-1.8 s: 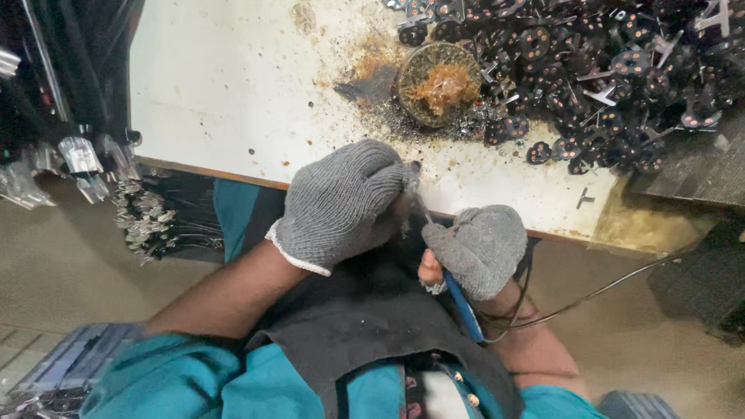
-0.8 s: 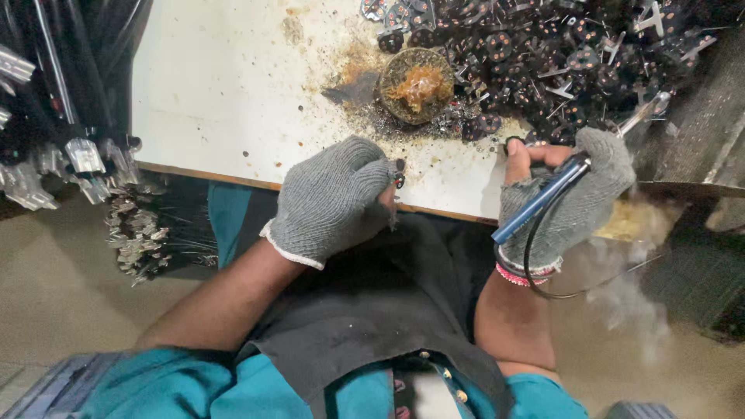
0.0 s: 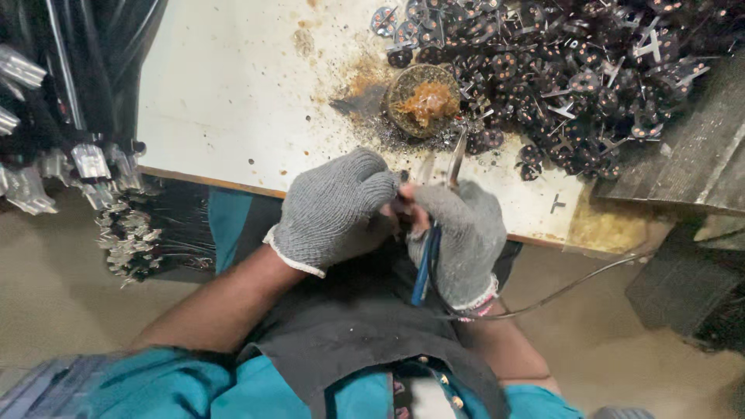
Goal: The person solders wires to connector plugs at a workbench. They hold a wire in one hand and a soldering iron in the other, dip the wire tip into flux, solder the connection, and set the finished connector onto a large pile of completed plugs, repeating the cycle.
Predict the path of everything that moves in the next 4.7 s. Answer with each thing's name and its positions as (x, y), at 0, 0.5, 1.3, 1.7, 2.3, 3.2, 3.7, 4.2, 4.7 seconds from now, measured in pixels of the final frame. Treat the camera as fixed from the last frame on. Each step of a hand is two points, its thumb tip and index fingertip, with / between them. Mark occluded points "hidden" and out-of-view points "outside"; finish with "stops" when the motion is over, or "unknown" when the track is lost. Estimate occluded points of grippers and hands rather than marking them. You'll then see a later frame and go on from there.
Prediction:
blue-handled soldering iron: (440, 216) (424, 227) (470, 218) (482, 219) (472, 216) (457, 211) (533, 262) (504, 249) (495, 221)
black cable with round connector attached: (399, 189) (401, 193) (401, 199) (352, 216) hidden hidden hidden hidden hidden
round black connector plug: (459, 171) (422, 178) (425, 176) (426, 176) (418, 178) (407, 180) (417, 174) stops
black cable with red and green wires: hidden hidden hidden hidden hidden (112, 122) (348, 260) (387, 251) (384, 226)
left hand: (388, 216)/(386, 196) (394, 210)/(389, 191) (383, 220)/(387, 201) (345, 238)/(345, 189) (514, 258)/(586, 236) (145, 135)/(122, 123) (311, 288)/(310, 269) (409, 264)/(429, 232) (392, 240)/(401, 223)
right hand: (406, 197)/(411, 184) (408, 216)/(406, 211) (444, 191)/(418, 185) (441, 201)/(446, 184) (419, 199)/(430, 180) (414, 190)/(424, 188) (463, 251)/(463, 239) (426, 245)/(433, 234) (434, 228)/(440, 209)

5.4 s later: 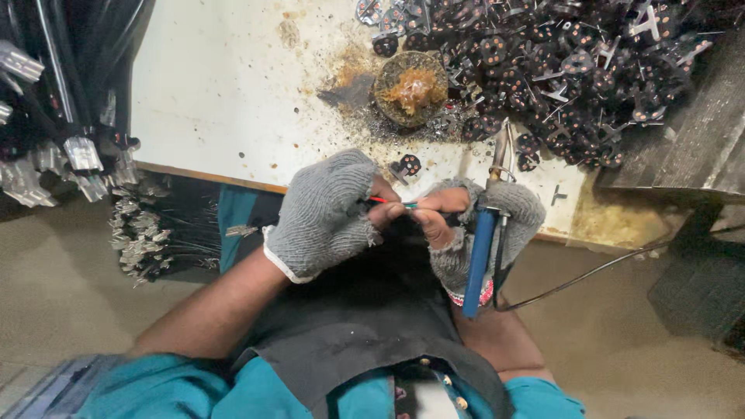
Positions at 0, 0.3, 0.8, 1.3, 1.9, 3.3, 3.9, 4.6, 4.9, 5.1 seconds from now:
blue-handled soldering iron: (489, 214) (498, 220) (471, 204) (464, 197) (449, 202) (444, 263) (451, 254) (443, 258) (453, 254) (457, 257)
round black connector plug: (409, 165) (409, 165) (409, 165) (409, 165) (404, 170) (404, 187) stops
black cable with red and green wires: (365, 203) (362, 202) (343, 112) (348, 112) (347, 162) (397, 198) stops
left hand: (397, 214)/(386, 202) (389, 205)/(379, 199) (372, 116)/(358, 111) (385, 110)/(369, 106) (373, 160)/(354, 157) (392, 207)/(393, 179) (391, 208)/(388, 184) (393, 207)/(392, 177) stops
right hand: (420, 209)/(425, 208) (430, 211)/(444, 200) (424, 180)/(432, 170) (423, 173)/(427, 164) (413, 182)/(419, 182) (426, 246)/(441, 256) (427, 254)/(437, 236) (422, 252)/(429, 239) (428, 244)/(438, 232) (433, 242)/(440, 235)

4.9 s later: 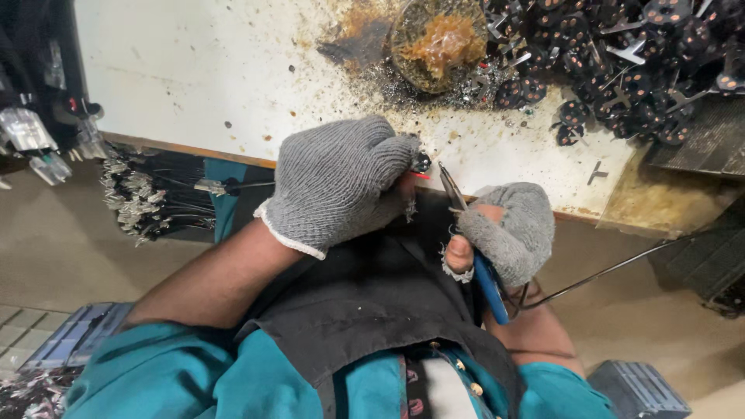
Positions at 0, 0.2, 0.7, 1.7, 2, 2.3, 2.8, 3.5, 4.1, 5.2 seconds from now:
blue-handled soldering iron: (474, 242) (477, 245) (484, 247) (501, 183) (488, 192) (498, 198) (505, 199) (520, 214) (557, 182) (525, 214)
round black connector plug: (420, 162) (420, 163) (421, 162) (419, 166) (419, 162) (422, 171) (432, 171) (392, 130) outside (442, 185)
black cable with red and green wires: (413, 175) (411, 173) (411, 171) (411, 176) (385, 184) (397, 189) (392, 185) (387, 201) (342, 65) (372, 219)
left hand: (407, 186)/(407, 156) (408, 185)/(411, 152) (405, 176)/(406, 154) (408, 186)/(402, 165) (402, 203)/(402, 159) (390, 198)/(384, 179) (383, 201)/(405, 171) (411, 207)/(396, 201) (391, 72)/(371, 67) (396, 257)/(381, 239)
right hand: (446, 230)/(458, 217) (451, 227)/(459, 218) (453, 229)/(468, 209) (423, 186)/(457, 159) (418, 175)/(440, 174) (412, 188)/(458, 183) (422, 188)/(432, 187) (444, 193)/(464, 185) (476, 158)/(558, 170) (429, 204)/(457, 167)

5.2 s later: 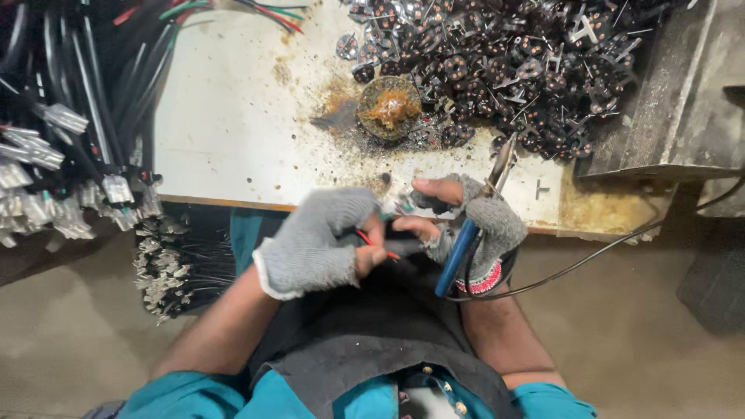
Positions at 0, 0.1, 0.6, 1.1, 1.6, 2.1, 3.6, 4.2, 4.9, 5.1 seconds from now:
blue-handled soldering iron: (476, 218) (477, 222) (434, 212) (434, 210) (447, 230) (434, 255) (433, 262) (556, 215) (441, 178) (438, 198)
round black connector plug: (410, 204) (412, 207) (387, 199) (384, 186) (385, 186) (382, 180) (383, 181) (385, 186) stops
black cable with red and green wires: (357, 233) (365, 240) (352, 213) (374, 193) (377, 190) (260, 231) stops
round black connector plug: (505, 160) (505, 160) (505, 160) (505, 160) (505, 160) (505, 160) (505, 160) (505, 160) (415, 162) (417, 166)
left hand: (379, 260)/(367, 249) (391, 265)/(381, 255) (374, 221)/(364, 208) (377, 203)/(368, 192) (378, 199)/(369, 189) (375, 204)/(371, 187) (377, 209)/(376, 185) (378, 193)/(373, 188) stops
right hand: (402, 220)/(419, 189) (405, 213)/(417, 189) (394, 207)/(407, 189) (394, 202)/(400, 183) (407, 240)/(416, 195) (413, 249)/(410, 230) (411, 255)/(428, 269) (507, 238)/(552, 191) (412, 168)/(424, 153) (415, 179)/(414, 165)

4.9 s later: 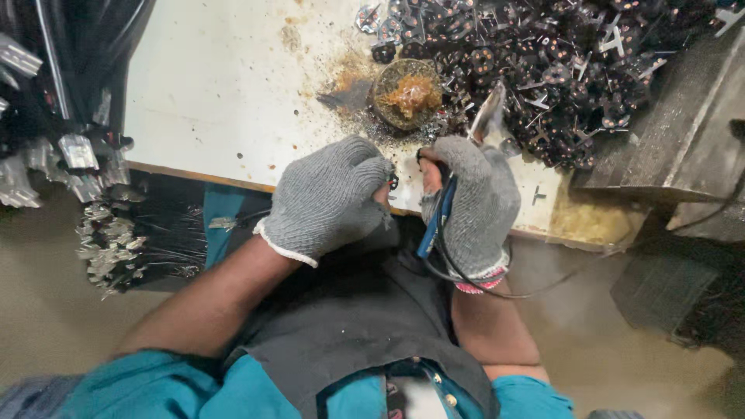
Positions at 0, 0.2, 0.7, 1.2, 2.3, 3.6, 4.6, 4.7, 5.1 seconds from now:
blue-handled soldering iron: (454, 177) (448, 197) (444, 211) (455, 208) (470, 207) (443, 205) (474, 254) (477, 251) (480, 245)
black cable with red and green wires: (250, 216) (252, 214) (251, 215) (373, 199) hidden hidden hidden hidden hidden
round black connector plug: (424, 155) (424, 160) (419, 167) (418, 168) (419, 174) (404, 173) stops
black cable with red and green wires: hidden hidden hidden hidden hidden (175, 115) (370, 249) (366, 249) (366, 243)
right hand: (422, 162)/(442, 149) (423, 173)/(429, 160) (428, 180)/(426, 193) (422, 180)/(410, 190) (421, 183)/(440, 159) (404, 185)/(415, 175) (406, 259)/(417, 250) (404, 255)/(416, 247) (413, 245)/(416, 238)

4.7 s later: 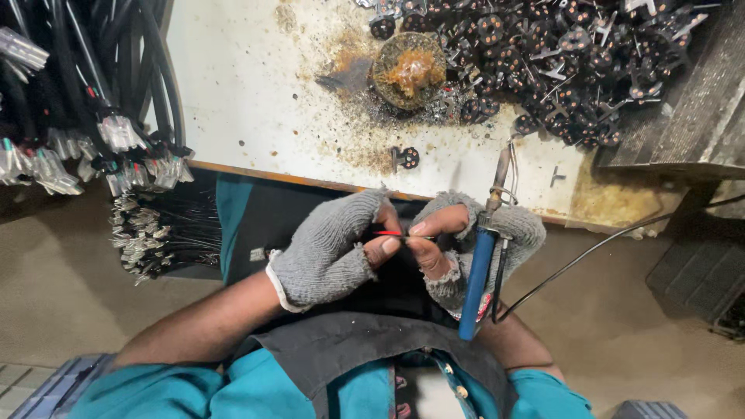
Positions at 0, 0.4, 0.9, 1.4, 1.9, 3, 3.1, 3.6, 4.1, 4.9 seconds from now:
blue-handled soldering iron: (487, 236) (490, 230) (482, 233) (478, 182) (449, 177) (465, 225) (451, 236) (455, 233) (445, 242) (452, 240)
black cable with red and green wires: (370, 235) (370, 229) (363, 216) (345, 98) (343, 111) (379, 179) stops
left hand: (388, 246)/(382, 236) (397, 243)/(389, 227) (399, 223)/(383, 214) (380, 99)/(361, 95) (383, 106)/(362, 105) (387, 186)/(384, 165) (388, 183)/(386, 161) (385, 190)/(383, 164) (388, 186)/(390, 156) (388, 187)/(386, 163)
right hand: (410, 241)/(423, 233) (420, 230)/(423, 223) (411, 222)/(416, 214) (426, 161)/(432, 153) (410, 172)/(413, 149) (435, 212)/(441, 197) (424, 222)/(432, 217) (430, 218)/(437, 216) (424, 233)/(425, 217) (425, 227)/(432, 210)

